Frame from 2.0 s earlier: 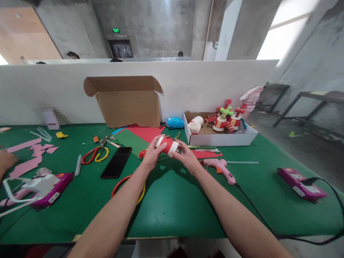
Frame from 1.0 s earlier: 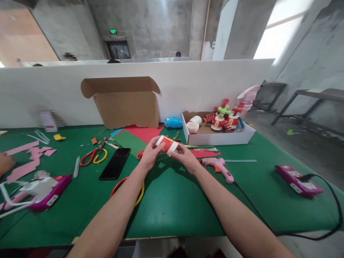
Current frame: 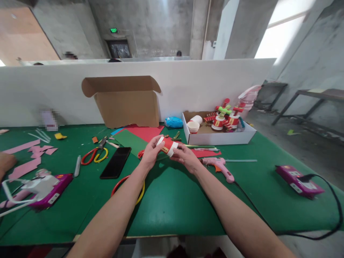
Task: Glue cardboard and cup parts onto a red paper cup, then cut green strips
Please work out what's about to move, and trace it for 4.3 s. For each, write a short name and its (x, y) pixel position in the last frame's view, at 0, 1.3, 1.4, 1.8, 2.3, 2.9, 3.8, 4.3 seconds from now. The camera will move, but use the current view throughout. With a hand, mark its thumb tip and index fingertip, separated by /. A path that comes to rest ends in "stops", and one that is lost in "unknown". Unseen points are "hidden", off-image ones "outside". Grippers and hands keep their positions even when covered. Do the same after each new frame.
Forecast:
red and white paper cup: (167, 146) (186, 156) (187, 156) (187, 153) stops
green and yellow paper strips: (199, 147) (199, 147) (199, 147) (199, 147) (192, 145) (189, 143) (196, 142) (173, 150)
left hand: (165, 141)/(163, 136) (162, 151)/(165, 142) (163, 152)/(166, 145) (164, 153)/(170, 151) (171, 150)/(175, 141) (158, 149)/(158, 155) (162, 144)/(160, 137) unknown
right hand: (172, 148)/(172, 145) (182, 157)/(178, 142) (182, 155)/(181, 141) (175, 153)/(171, 142) (165, 167)/(163, 169) (163, 163)/(162, 164) (181, 140)/(177, 143) (160, 161)/(160, 166)

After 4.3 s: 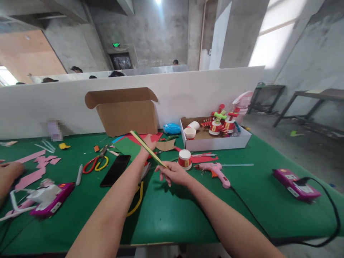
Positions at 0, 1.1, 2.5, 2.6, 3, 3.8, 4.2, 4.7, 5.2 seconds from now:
red and white paper cup: (184, 159) (167, 149) (175, 145) stops
green and yellow paper strips: (156, 158) (156, 168) (163, 161) (167, 159) (162, 171) (165, 180) (163, 176) (186, 150) (190, 162)
right hand: (156, 167)/(156, 172) (162, 183)/(158, 189) (160, 164)/(159, 171) (162, 161)/(161, 166) (159, 169)/(162, 180) (169, 157)/(175, 162) (169, 154)/(172, 159) (207, 136)/(211, 136) (160, 167)/(151, 160)

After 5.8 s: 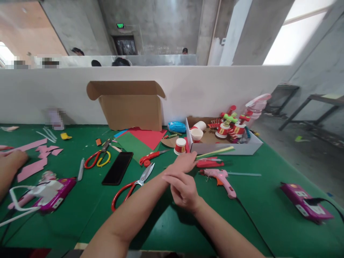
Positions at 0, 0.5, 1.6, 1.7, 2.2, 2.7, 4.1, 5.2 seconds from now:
green and yellow paper strips: (210, 153) (214, 161) stops
green paper sheet: (134, 145) (134, 145) (134, 145) (134, 145) (134, 145) (134, 145) (174, 203) (181, 201)
large red and yellow scissors with silver blades: (137, 184) (137, 184) (137, 184) (137, 184) (137, 184) (137, 184) hidden (143, 170)
left hand: (197, 162)/(195, 159) (183, 167)/(181, 162) (132, 155)/(134, 149) (127, 153)/(125, 149) (130, 158)/(131, 151) (139, 164)/(142, 156) unknown
right hand: (173, 182)/(161, 177) (169, 184)/(158, 185) (166, 185)/(157, 189) (166, 187)/(157, 190) (166, 187)/(157, 190) (164, 189)/(156, 194) (188, 189)/(189, 183) (164, 223)/(160, 197)

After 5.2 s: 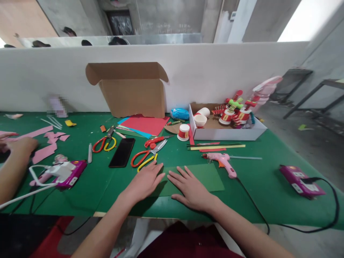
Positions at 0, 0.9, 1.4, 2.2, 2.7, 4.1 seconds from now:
left hand: (163, 173)/(164, 164) (163, 188)/(169, 180) (153, 189)/(163, 186) (157, 177)/(153, 183) stops
right hand: (170, 198)/(165, 177) (173, 193)/(166, 179) (180, 193)/(169, 183) (208, 172)/(209, 176) stops

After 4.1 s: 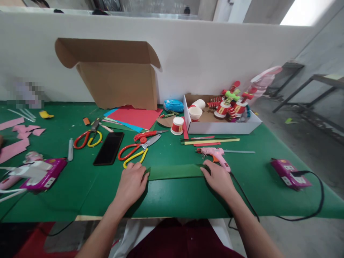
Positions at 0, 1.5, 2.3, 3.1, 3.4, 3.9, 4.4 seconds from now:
left hand: (147, 172)/(144, 177) (146, 172)/(145, 177) (146, 172)/(144, 177) (147, 172)/(144, 177) (147, 172)/(144, 176) (152, 177)/(172, 174) (150, 176)/(172, 176)
right hand: (203, 168)/(203, 169) (204, 168)/(204, 169) (208, 168)/(206, 163) stops

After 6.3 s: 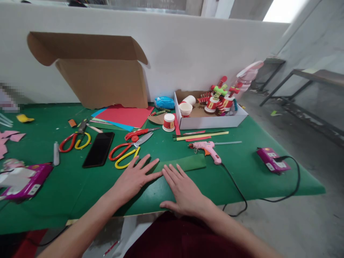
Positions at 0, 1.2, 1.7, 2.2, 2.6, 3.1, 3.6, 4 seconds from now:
left hand: (145, 174)/(163, 172) (138, 173)/(164, 172) (126, 176)/(152, 171) (191, 191)/(182, 168) (164, 197)/(155, 171) (138, 197)/(131, 175) (158, 186)/(165, 171) (162, 185)/(167, 173)
right hand: (158, 209)/(162, 171) (185, 196)/(181, 166) (189, 194)/(182, 169) (189, 192)/(182, 169) (189, 191)/(182, 170) (189, 191)/(182, 170) (174, 182)/(166, 170) (172, 183)/(165, 173)

